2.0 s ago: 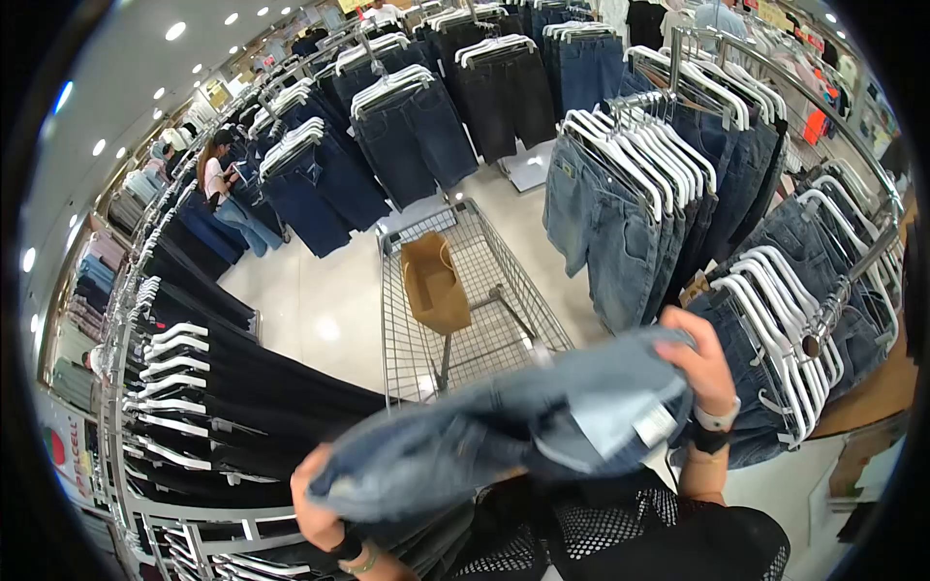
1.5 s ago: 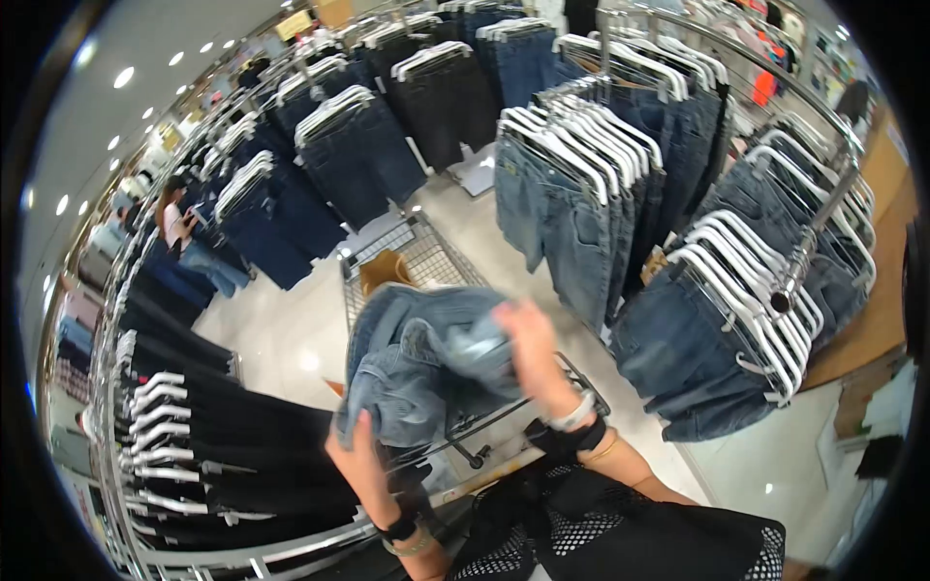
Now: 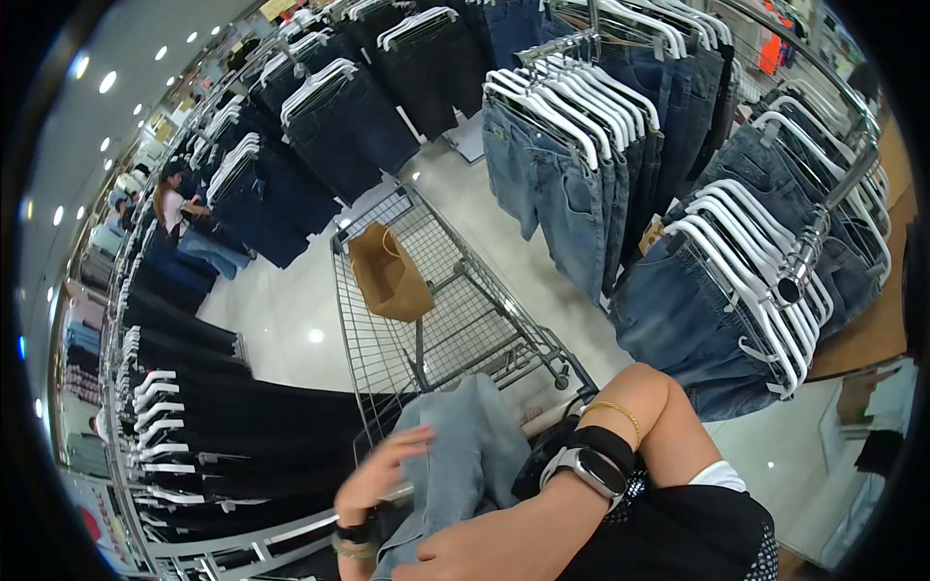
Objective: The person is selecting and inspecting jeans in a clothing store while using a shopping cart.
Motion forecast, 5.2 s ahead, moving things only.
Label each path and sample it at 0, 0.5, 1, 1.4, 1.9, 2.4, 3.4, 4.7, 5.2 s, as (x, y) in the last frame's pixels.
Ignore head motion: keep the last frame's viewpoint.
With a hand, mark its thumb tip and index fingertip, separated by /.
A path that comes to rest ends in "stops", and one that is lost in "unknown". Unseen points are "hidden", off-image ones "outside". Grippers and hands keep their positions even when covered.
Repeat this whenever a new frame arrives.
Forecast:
light blue denim shorts with white tags: (458, 465) (460, 461) (435, 440) (419, 384) (425, 311) (436, 328) (436, 328) (448, 246) (421, 237)
metal shopping cart: (443, 327) (443, 327) (443, 327) (443, 327) (425, 336) (429, 327) (418, 264) (413, 234) (407, 238)
brown paper bag: (388, 273) (388, 273) (388, 273) (388, 273) (388, 273) (388, 273) (388, 273) (388, 273) (370, 202)
left hand: (392, 490)/(410, 459) (457, 478)/(460, 448) (415, 456)/(410, 425) (356, 455)/(358, 437) (384, 477)/(388, 471) (391, 461)/(390, 462) (365, 371)/(368, 379) (444, 262)/(446, 260) (384, 234)/(380, 236)
right hand: outside (475, 422)/(424, 401) (495, 486)/(424, 446) (436, 337)/(406, 334) (478, 346)/(460, 329) (531, 400)/(541, 396) (505, 303)/(514, 304) (483, 277)/(484, 276) (477, 273)/(476, 271)

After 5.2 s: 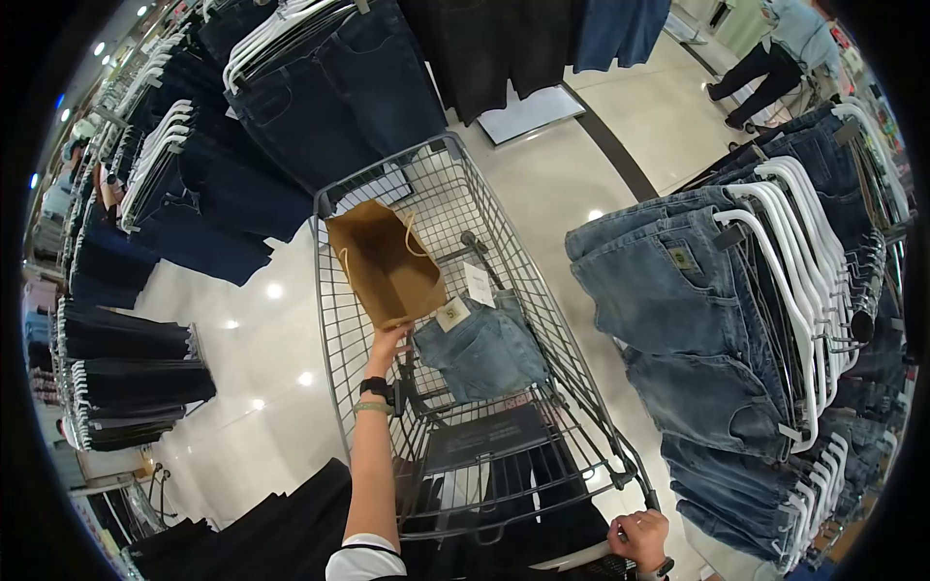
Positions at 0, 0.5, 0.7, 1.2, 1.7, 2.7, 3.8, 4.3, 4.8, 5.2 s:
metal shopping cart: (458, 356) (450, 360) (446, 362) (448, 357) (449, 344) (517, 416) (468, 423) (459, 464) (418, 415) (419, 407)
brown paper bag: (385, 264) (386, 255) (396, 252) (403, 242) (390, 230) (341, 251) stops
faded denim shorts with green tag: (680, 312) (680, 312) (680, 312) (680, 312) (680, 312) (680, 312) (680, 312) (698, 360) (705, 254) (678, 357)
white clip hanger: (789, 312) (789, 312) (789, 312) (789, 312) (789, 312) (789, 312) (776, 325) (799, 362) hidden (819, 340)
left hand: (410, 325)/(397, 314) (366, 315)/(368, 298) (348, 313)/(356, 293) (319, 245)/(326, 234) (365, 266)/(331, 253) (487, 574)/(491, 552) (477, 554)/(478, 542) outside/(493, 539) (532, 555)/(537, 518) (528, 541)/(528, 517)
right hand: (617, 524)/(619, 527) (613, 526)/(615, 529) (612, 525)/(614, 530) (611, 525)/(613, 529) (611, 523)/(614, 527) (636, 480)/(644, 483) (791, 449)/(805, 444) (824, 495)/(820, 493) unknown

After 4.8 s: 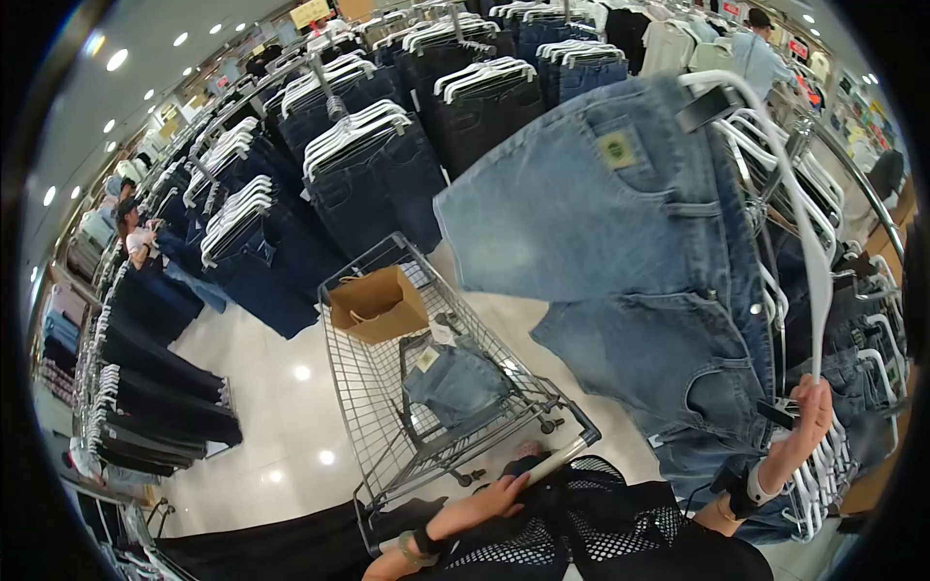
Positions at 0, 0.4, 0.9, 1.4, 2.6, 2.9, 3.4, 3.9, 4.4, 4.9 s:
metal shopping cart: (436, 392) (438, 391) (441, 381) (457, 386) (517, 459) (525, 466) (512, 467) (472, 458) (462, 447) (436, 443)
faded denim shorts with green tag: (625, 269) (629, 351) (640, 333) (634, 340) stops
white clip hanger: (799, 225) (698, 282) (688, 301) stops
white clip hanger: (793, 483) (793, 483) (793, 483) (793, 483) (793, 483) (792, 479) (845, 445) (853, 493) (833, 515) (649, 355)
left hand: (521, 506)/(524, 470) (520, 500)/(519, 480) (520, 496)/(516, 479) (527, 493)/(516, 480) (551, 528)/(543, 520) (558, 542)/(554, 534) (573, 551)/(571, 540) (576, 553)/(576, 546) (565, 554)/(567, 545) (556, 549)/(555, 543)
right hand: (815, 385)/(800, 393) (746, 376)/(742, 384) (719, 356)/(721, 362) (722, 356)/(724, 359) (769, 417)/(784, 399) (815, 509)/(825, 513) (795, 496)/(787, 507) (843, 464)/(825, 484) (836, 487)/(816, 504) (628, 425)/(631, 427)

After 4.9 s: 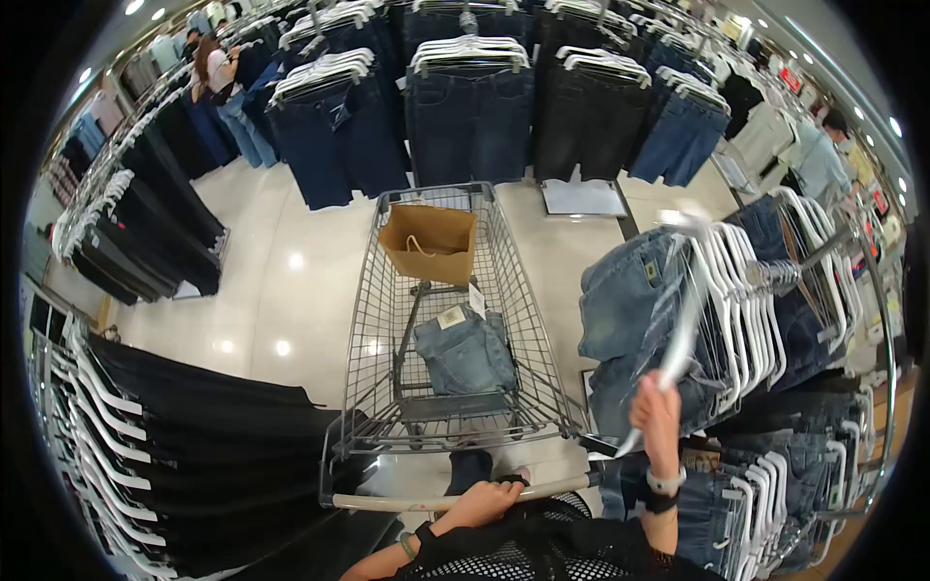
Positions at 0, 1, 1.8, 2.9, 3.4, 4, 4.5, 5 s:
metal shopping cart: (448, 337) (423, 324) (430, 326) (446, 301) (420, 297) stops
faded denim shorts with green tag: (636, 327) (636, 327) (636, 327) (638, 334) (641, 319) (634, 324) (623, 326) (609, 321)
white clip hanger: (718, 308) (718, 308) (712, 308) (718, 312) (722, 317) (729, 322) (729, 337) (727, 335)
white clip hanger: (680, 331) (470, 304) (462, 253) stops
left hand: (508, 501)/(511, 493) (467, 487)/(469, 479) (461, 465)/(462, 453) (479, 439)/(476, 425) (687, 451)/(690, 407) (651, 426)/(658, 406) (618, 437)/(622, 416) (605, 443)/(608, 425)
right hand: (647, 381)/(647, 385) (489, 309)/(489, 305) (732, 371)/(745, 362) (723, 377)/(730, 372) (725, 379)/(730, 373) (732, 384)/(746, 371) (675, 269)/(678, 264) (666, 275)/(673, 270)

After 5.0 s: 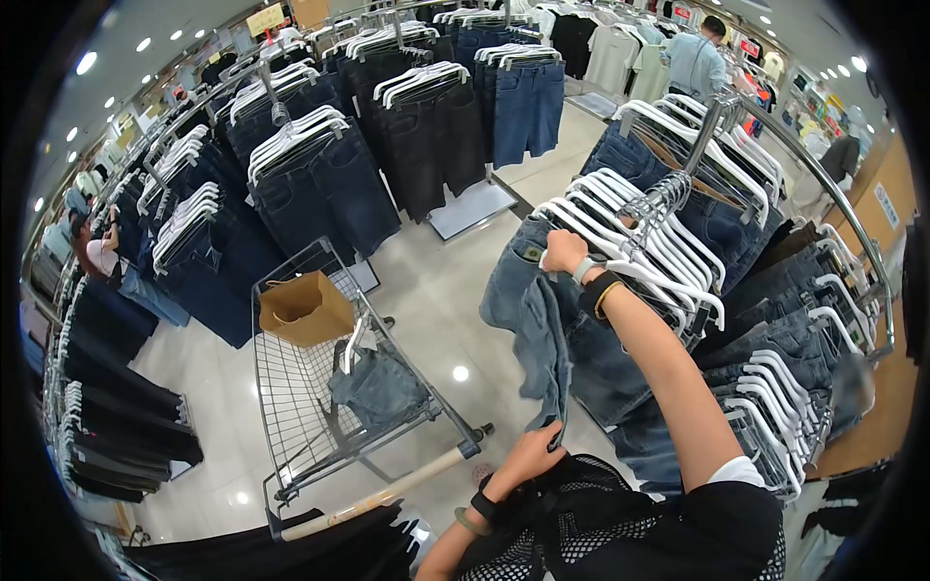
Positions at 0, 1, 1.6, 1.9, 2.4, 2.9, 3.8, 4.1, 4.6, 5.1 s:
faded denim shorts with green tag: (530, 320) (526, 431) (600, 427) (537, 425) (509, 402) (520, 398) (506, 382) (510, 392) (525, 376) (518, 394)
left hand: (563, 448)/(558, 430) (612, 483)/(614, 460) (517, 432)/(512, 431) (519, 402)/(513, 416) (553, 403)/(540, 422) (576, 392)/(560, 389) (570, 371)/(558, 376) (576, 366)/(565, 374) (599, 357)/(586, 360) (578, 355)/(564, 360)
right hand: (546, 259)/(552, 250) (581, 439)/(555, 414) (662, 415)/(637, 401) (683, 456)/(667, 441) (593, 377)/(580, 386) (605, 359)/(607, 350) (590, 390)/(593, 377) (595, 391)/(595, 386) (602, 387)/(599, 395) (591, 392)/(590, 400)

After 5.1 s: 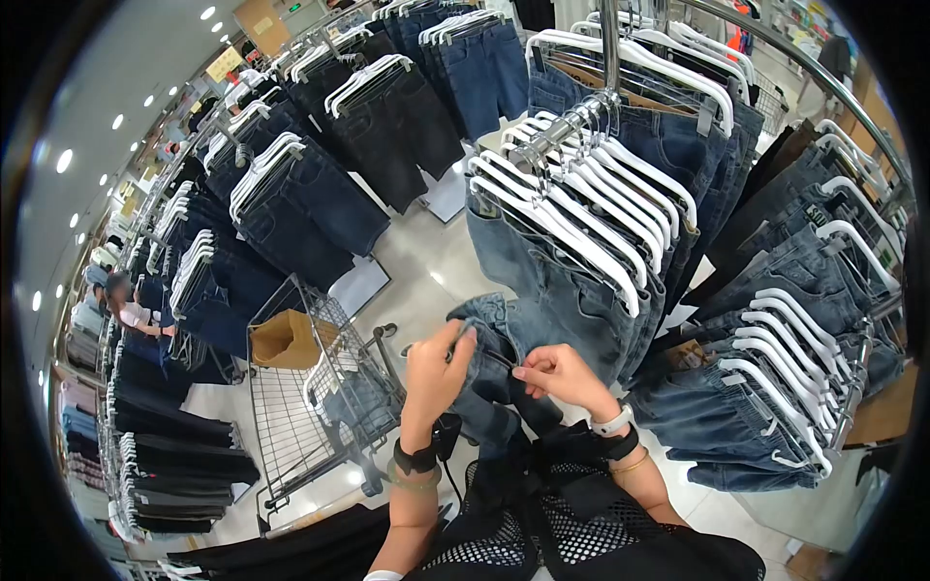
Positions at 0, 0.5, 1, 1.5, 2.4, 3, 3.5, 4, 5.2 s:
faded denim shorts with green tag: (494, 370) (502, 366) (492, 357) (489, 381) (529, 376) (560, 355) (479, 384) (451, 408) (413, 420)
left hand: (470, 332)/(461, 339) (535, 428)/(526, 415) (392, 388)/(390, 374) (377, 402)/(343, 373) (460, 394)/(460, 373) (469, 392)/(459, 374) (390, 405)/(379, 387) (335, 423)/(343, 392) (389, 431)/(367, 406)
right hand: (518, 368)/(525, 377) (528, 329)/(527, 315) (608, 274)/(605, 258) (660, 314)/(675, 310) (628, 285)/(610, 254) (644, 320)/(629, 281) (605, 378)/(610, 358) (572, 401)/(599, 392) (503, 397)/(464, 382)

